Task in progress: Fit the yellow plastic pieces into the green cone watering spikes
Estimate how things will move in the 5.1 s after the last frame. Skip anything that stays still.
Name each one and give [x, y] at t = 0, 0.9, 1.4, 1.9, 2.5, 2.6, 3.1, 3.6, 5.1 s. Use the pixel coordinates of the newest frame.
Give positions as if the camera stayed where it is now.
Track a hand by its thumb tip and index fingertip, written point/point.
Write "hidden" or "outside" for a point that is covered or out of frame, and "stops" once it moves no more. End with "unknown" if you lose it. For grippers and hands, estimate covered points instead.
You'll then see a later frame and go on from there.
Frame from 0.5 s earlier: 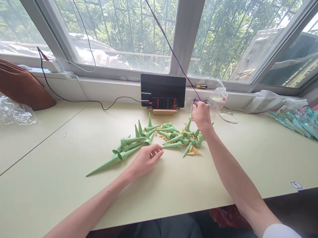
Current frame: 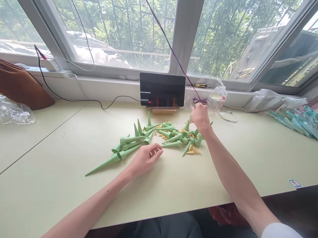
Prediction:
green cone watering spike: [172, 144] [172, 144] [172, 144] [170, 145] [166, 147] [166, 147] [165, 150] [164, 151] [168, 145]
left hand: [164, 151]/[162, 154] [164, 151]/[163, 155] [159, 150]/[162, 151] [158, 150]/[161, 149] [158, 149]/[159, 150] [158, 149]/[160, 150] [158, 148]/[159, 149] [154, 141]/[156, 144] [165, 151]/[168, 149]
right hand: [192, 108]/[190, 112] [192, 109]/[195, 103] [172, 136]/[174, 141] [165, 148]/[173, 153] [171, 147]/[166, 148] [171, 148]/[166, 148] [169, 150]/[163, 149] [163, 152]/[159, 153] [166, 144]/[164, 140]

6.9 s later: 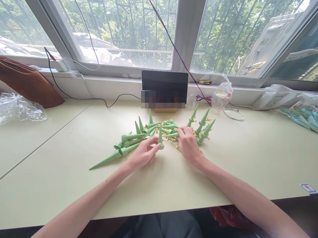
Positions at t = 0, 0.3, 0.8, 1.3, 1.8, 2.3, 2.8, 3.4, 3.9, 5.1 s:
green cone watering spike: [160, 138] [160, 137] [160, 141] [166, 147] [167, 149] [168, 148] [162, 140] [162, 141] [162, 141] [160, 137]
green cone watering spike: [172, 135] [171, 135] [182, 140] stops
green cone watering spike: [135, 137] [135, 137] [135, 137] [140, 137] [143, 137] [144, 136] [151, 135] stops
left hand: [163, 144]/[164, 143] [162, 144]/[163, 142] [160, 153]/[163, 146] [164, 158]/[166, 154] [166, 159]/[166, 156] [166, 160]/[166, 156] [164, 150]/[164, 146] [166, 151]/[165, 146] [166, 150]/[166, 146] [163, 144]/[165, 141]
right hand: [180, 137]/[174, 132] [180, 137]/[173, 132] [164, 138]/[157, 138] [146, 137]/[143, 133] [149, 141]/[146, 132] [156, 141]/[153, 133] [167, 146]/[166, 147] [168, 151]/[170, 156] [173, 143]/[166, 141] [171, 146]/[165, 146]

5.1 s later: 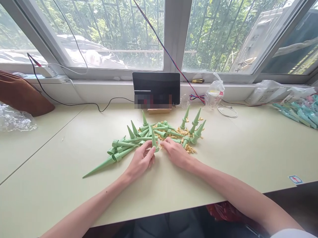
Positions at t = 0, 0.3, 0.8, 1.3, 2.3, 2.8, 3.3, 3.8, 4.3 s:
green cone watering spike: [154, 140] [153, 140] [154, 141] [154, 141] [162, 146] [157, 143] stops

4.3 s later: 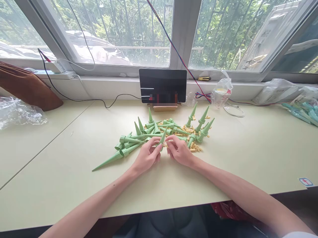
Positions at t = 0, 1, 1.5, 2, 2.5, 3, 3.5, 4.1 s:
right hand: [168, 143]/[165, 144] [164, 146]/[163, 142] [165, 146]/[163, 148] [167, 145]/[167, 151] [166, 145]/[164, 147] [165, 145]/[163, 145] stops

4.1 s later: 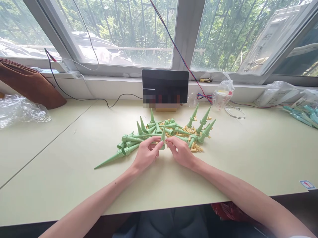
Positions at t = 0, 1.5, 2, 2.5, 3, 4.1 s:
green cone watering spike: [163, 138] [163, 140] [165, 140] [166, 140] [167, 142] [165, 148]
small yellow plastic valve: [166, 143] [166, 145] [167, 145] [167, 147] [167, 150] [168, 150]
left hand: [165, 143]/[164, 140] [166, 145]/[165, 145] [165, 144]/[167, 143] [165, 143]/[168, 142] [165, 143]/[165, 151] [167, 145]/[170, 148]
right hand: [168, 144]/[165, 144] [168, 145]/[169, 151] [168, 144]/[170, 151] [167, 145]/[170, 152] [168, 146]/[170, 153] [169, 144]/[166, 144]

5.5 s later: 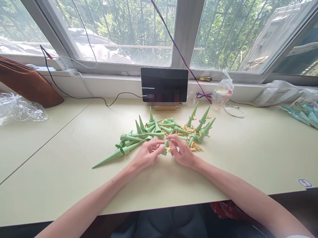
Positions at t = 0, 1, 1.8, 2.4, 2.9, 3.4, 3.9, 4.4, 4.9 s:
green cone watering spike: [166, 145] [167, 144] [167, 143] [166, 141] [166, 140] [166, 140] [165, 142] [160, 141] [161, 142]
small yellow plastic valve: [169, 149] [169, 149] [170, 148] [170, 146] [171, 145] [173, 144] [171, 144] [169, 147] [169, 149]
left hand: [167, 147]/[168, 145] [167, 150]/[169, 144] [167, 151]/[169, 141] [167, 150]/[167, 139] [166, 148]/[166, 139] [166, 148]/[165, 139] [168, 146]/[165, 146] [165, 144]/[166, 140] [166, 145]/[167, 141]
right hand: [170, 143]/[166, 141] [171, 142]/[167, 140] [170, 142]/[168, 136] [171, 139]/[168, 138] [174, 137]/[167, 139] [175, 136]/[169, 139] [173, 138]/[167, 140] [170, 140]/[164, 141] [169, 141]/[163, 144]

